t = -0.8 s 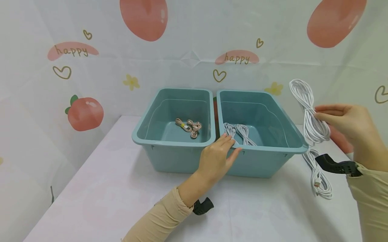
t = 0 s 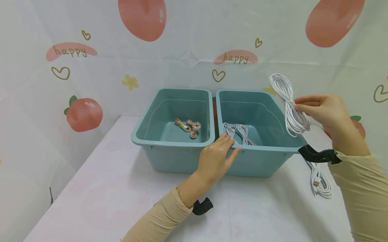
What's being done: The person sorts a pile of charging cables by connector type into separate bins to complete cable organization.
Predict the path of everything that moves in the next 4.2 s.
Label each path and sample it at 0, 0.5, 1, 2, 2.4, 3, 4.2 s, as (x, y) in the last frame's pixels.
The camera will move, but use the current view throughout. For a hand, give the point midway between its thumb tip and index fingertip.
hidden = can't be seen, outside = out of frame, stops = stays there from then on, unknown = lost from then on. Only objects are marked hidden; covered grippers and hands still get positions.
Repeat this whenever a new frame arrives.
coiled white charging cable: (290, 105) (277, 102) (266, 103) (262, 111) (263, 113) (254, 135) (254, 135)
right hand: (293, 102) (278, 99) (268, 100) (265, 110) (266, 111) (266, 102) unknown

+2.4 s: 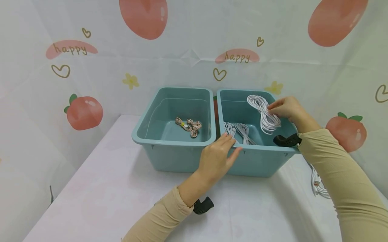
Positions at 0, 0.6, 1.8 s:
coiled white charging cable: (264, 113) (255, 135) (255, 135)
right hand: (268, 110) (268, 102) unknown

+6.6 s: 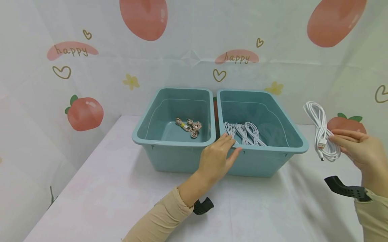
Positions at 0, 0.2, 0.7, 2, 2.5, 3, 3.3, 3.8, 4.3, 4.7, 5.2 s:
coiled white cable with USB plug: (323, 132) (324, 127) (320, 120) (292, 106) (279, 104) (268, 101) (261, 101) (254, 102) (248, 107) (244, 108) (236, 131)
right hand: (331, 136) (333, 131) (327, 124) (298, 106) (286, 102) (272, 98) (264, 99) (258, 98) (252, 103) (248, 104) (245, 105)

